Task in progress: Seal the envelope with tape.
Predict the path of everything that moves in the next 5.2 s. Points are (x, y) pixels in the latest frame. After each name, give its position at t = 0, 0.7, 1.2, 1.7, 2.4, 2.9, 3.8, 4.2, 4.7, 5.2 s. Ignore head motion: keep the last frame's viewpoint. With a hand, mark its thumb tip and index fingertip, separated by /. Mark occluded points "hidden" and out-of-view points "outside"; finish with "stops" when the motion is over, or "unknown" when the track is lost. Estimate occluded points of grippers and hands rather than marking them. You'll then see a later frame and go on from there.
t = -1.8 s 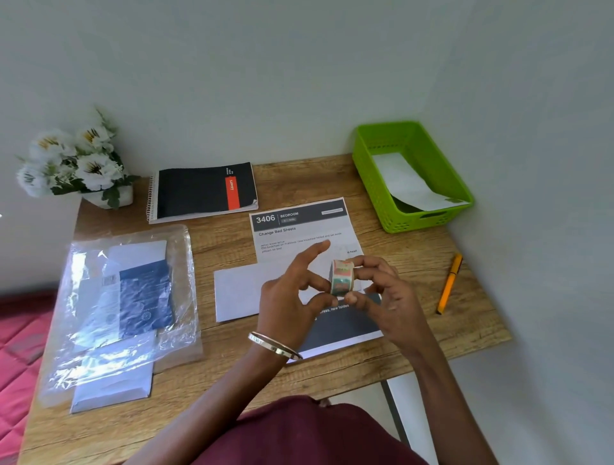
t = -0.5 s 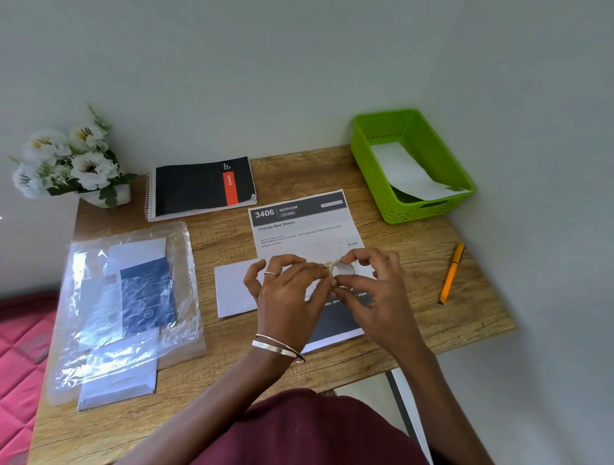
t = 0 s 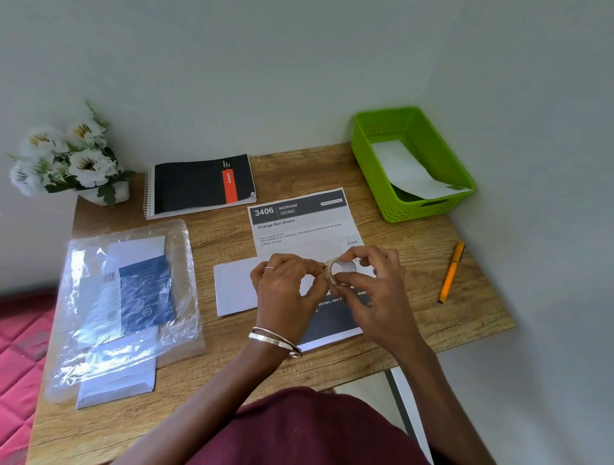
roll of patterned tape: (341, 272) (368, 268) (407, 266) stops
small piece of patterned tape: (326, 268) (322, 272) (313, 271) (340, 289) (342, 268) (342, 247) (339, 245) stops
left hand: (326, 271)/(324, 273) (312, 271)/(315, 276) (304, 270)/(310, 275) (322, 278)/(327, 279) (311, 263)/(313, 261) (322, 248)/(324, 242) (332, 246)/(329, 241) (332, 249)/(329, 246) (332, 247)/(328, 247) (332, 252)/(328, 244)
right hand: (336, 280)/(329, 277) (370, 276)/(368, 272) (403, 278)/(405, 270) (356, 255)/(338, 266) (347, 263)/(348, 254) (353, 245)/(354, 232) (347, 246)/(348, 245) (358, 233)/(353, 219) (355, 269)/(342, 244) (354, 265)/(342, 235)

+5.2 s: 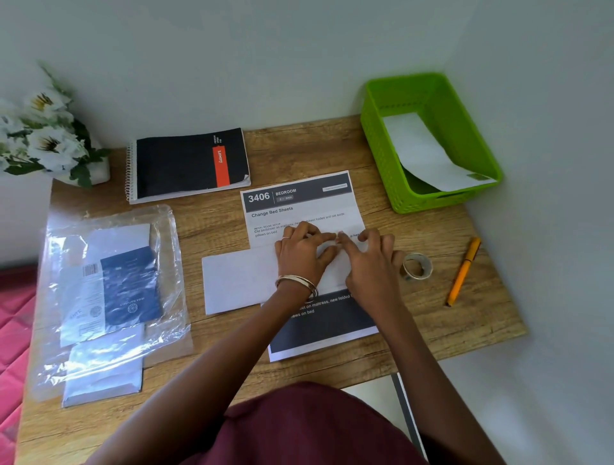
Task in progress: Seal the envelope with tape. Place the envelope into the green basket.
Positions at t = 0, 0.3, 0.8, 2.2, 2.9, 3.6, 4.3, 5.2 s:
small piece of patterned tape: (340, 237) (339, 239) (341, 242) (422, 202) (513, 165) (497, 171) (483, 177) (483, 177)
white envelope: (272, 272) (272, 272) (272, 272) (328, 192) (459, 138) (443, 152) stops
printed paper sheet: (312, 260) (312, 260) (312, 260) (312, 260) (312, 260) (312, 260) (300, 264) (305, 267)
left hand: (332, 247)/(329, 237) (332, 250)/(328, 238) (311, 254)/(315, 239) (228, 154)/(233, 144) (383, 146)/(387, 137) (379, 169)/(384, 146) (259, 248)/(245, 220) (253, 252)/(218, 212)
right hand: (356, 263)/(344, 228) (352, 262)/(341, 230) (359, 263)/(349, 234) (409, 212)/(410, 195) (495, 169)/(495, 165) (487, 163)/(504, 167) (312, 252)/(325, 228) (336, 209)/(336, 203)

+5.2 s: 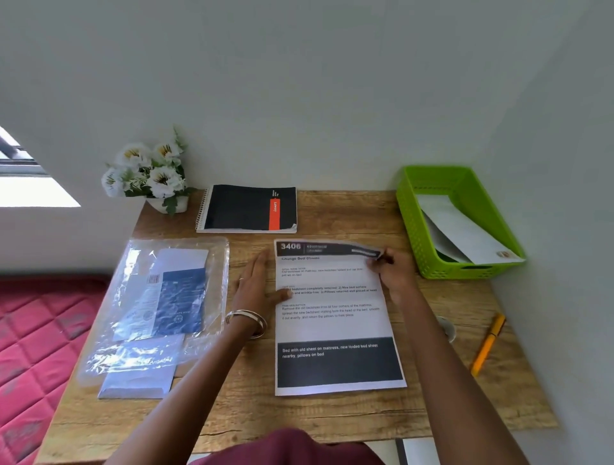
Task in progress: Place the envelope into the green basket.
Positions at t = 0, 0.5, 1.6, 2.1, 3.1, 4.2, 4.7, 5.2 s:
printed paper sheet: (333, 313) (335, 324) (328, 321) (330, 319) (327, 305) (327, 299) stops
left hand: (290, 289)/(267, 250) (275, 280)/(279, 259) (283, 294)/(283, 266) (285, 293)/(283, 264) (281, 286)/(284, 265) (294, 327)/(283, 264) (294, 327)/(283, 265) (291, 341)/(295, 296)
right hand: (367, 264)/(369, 258) (389, 283)/(360, 268) (344, 283)/(363, 263) (326, 353)/(331, 299) (329, 352)/(325, 339) (365, 334)/(379, 302) (350, 358)/(335, 325) (350, 345)/(336, 324)

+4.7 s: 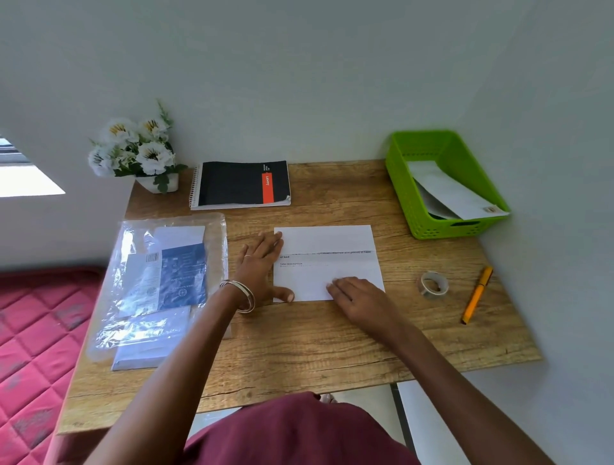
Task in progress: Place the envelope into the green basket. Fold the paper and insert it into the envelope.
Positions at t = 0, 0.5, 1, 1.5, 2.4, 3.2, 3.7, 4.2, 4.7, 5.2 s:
printed paper sheet: (326, 263) (327, 260) (320, 245) (319, 248) (321, 250) (324, 269) (332, 276) (334, 276) (320, 281) (320, 281)
left hand: (296, 293)/(280, 235) (295, 302)/(296, 263) (277, 265)/(280, 261) (276, 257)/(264, 229) (287, 270)/(280, 240) (277, 258)/(263, 243) (294, 290)/(290, 270) (282, 298)/(286, 271) (138, 332)/(146, 322) (115, 343)/(130, 335)
right hand: (351, 317)/(335, 287) (351, 305)/(336, 286) (361, 260)/(363, 243) (341, 266)/(334, 238) (352, 263)/(359, 231) (375, 259)/(377, 266) (365, 286)/(371, 270) (367, 285)/(371, 271) (199, 359)/(198, 343) (155, 373)/(165, 369)

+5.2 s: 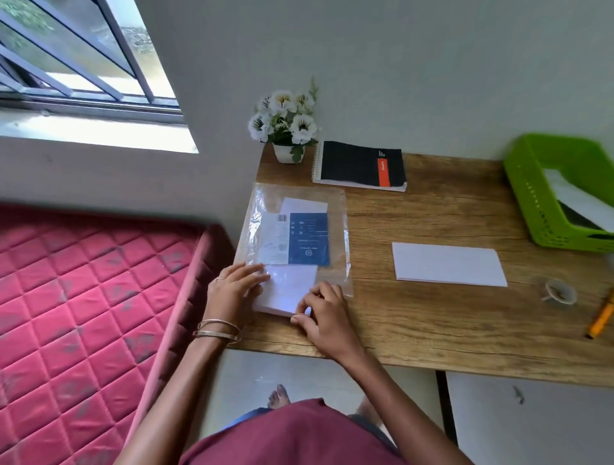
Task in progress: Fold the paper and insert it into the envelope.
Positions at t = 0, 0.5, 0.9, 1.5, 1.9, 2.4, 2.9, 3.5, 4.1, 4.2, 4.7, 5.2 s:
white envelope: (294, 255) (311, 263) (382, 216) (447, 236) (420, 243) (413, 262) (393, 258) (393, 264) (403, 263) (403, 264) (393, 259) (347, 252)
left hand: (259, 283)/(266, 280) (262, 249)/(276, 236) (384, 253)/(361, 201) (460, 252)/(446, 234) (453, 227)/(452, 227) (443, 230)/(448, 228) (418, 217)/(428, 229) (429, 227)/(428, 238) (440, 295)/(438, 225) (437, 297)/(431, 231) (430, 283)/(424, 226) (387, 271)/(386, 217)
right hand: (291, 315)/(299, 314) (340, 264)/(344, 263) (465, 187)/(476, 196) (542, 229)/(528, 228) (582, 227)/(557, 228) (511, 259)/(523, 227) (490, 255)/(484, 232) (463, 262)/(463, 246) (467, 265)/(465, 246) (468, 262)/(465, 247) (484, 243)/(482, 245) (466, 269)/(498, 270)

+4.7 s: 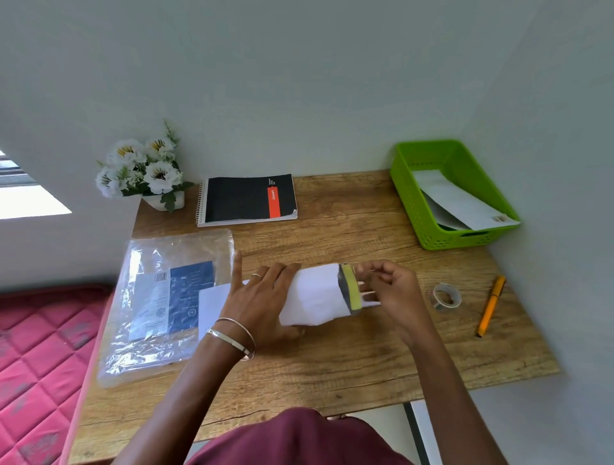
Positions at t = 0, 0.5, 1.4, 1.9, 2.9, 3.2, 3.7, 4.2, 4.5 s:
printed paper sheet: (368, 299) (348, 288) (362, 270) (361, 273) hidden hidden hidden hidden hidden
white envelope: (279, 300) (237, 300) (230, 297) (248, 301) (273, 306) (281, 322) (276, 320) (270, 316) (303, 262)
left hand: (310, 325)/(298, 261) (276, 315)/(266, 257) (271, 311)/(254, 252) (287, 319)/(271, 252) (313, 334)/(296, 256) (307, 295)/(305, 265) (320, 276)/(316, 269) (316, 246)/(318, 247) (279, 184)/(287, 184)
right hand: (357, 270)/(358, 271) (361, 290)/(394, 283) (397, 276)/(406, 265) (385, 269)/(405, 255) (331, 287)/(328, 277) (345, 290)/(357, 270) (336, 293)/(348, 273) (340, 287)/(346, 272) (348, 283)/(334, 297)

